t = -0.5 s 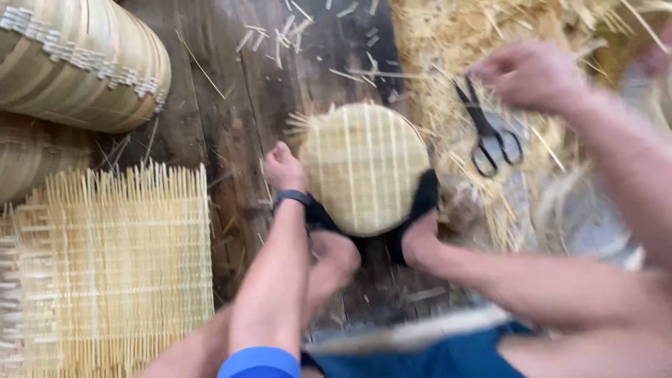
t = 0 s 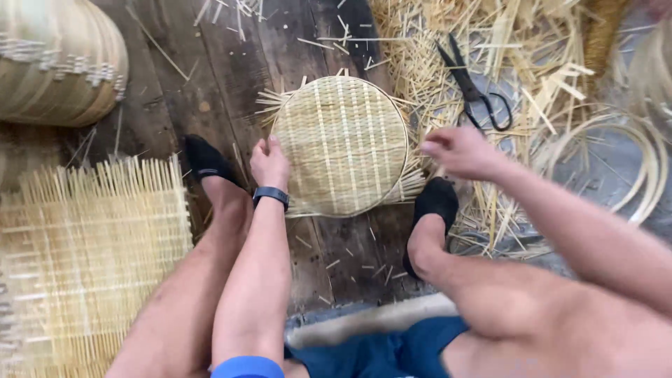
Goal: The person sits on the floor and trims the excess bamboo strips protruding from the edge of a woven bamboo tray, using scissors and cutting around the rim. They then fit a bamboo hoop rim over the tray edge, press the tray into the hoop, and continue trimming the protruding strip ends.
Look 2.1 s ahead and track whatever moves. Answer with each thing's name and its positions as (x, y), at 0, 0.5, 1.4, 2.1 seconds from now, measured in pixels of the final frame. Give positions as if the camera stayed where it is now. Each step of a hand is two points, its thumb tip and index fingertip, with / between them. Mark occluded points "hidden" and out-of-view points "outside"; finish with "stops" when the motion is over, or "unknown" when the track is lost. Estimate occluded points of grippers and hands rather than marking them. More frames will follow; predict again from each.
round woven bamboo tray on dark wooden mold: (339, 146) (355, 145) (335, 152) (339, 156)
black scissors: (469, 89) (469, 89) (468, 93) (396, 122)
left hand: (273, 135)/(266, 139) (219, 132)/(245, 132) (367, 148)/(292, 127) (369, 157)/(301, 122)
right hand: (424, 148)/(427, 144) (471, 95)/(452, 118) (475, 139)/(491, 115) (420, 142)/(443, 130)

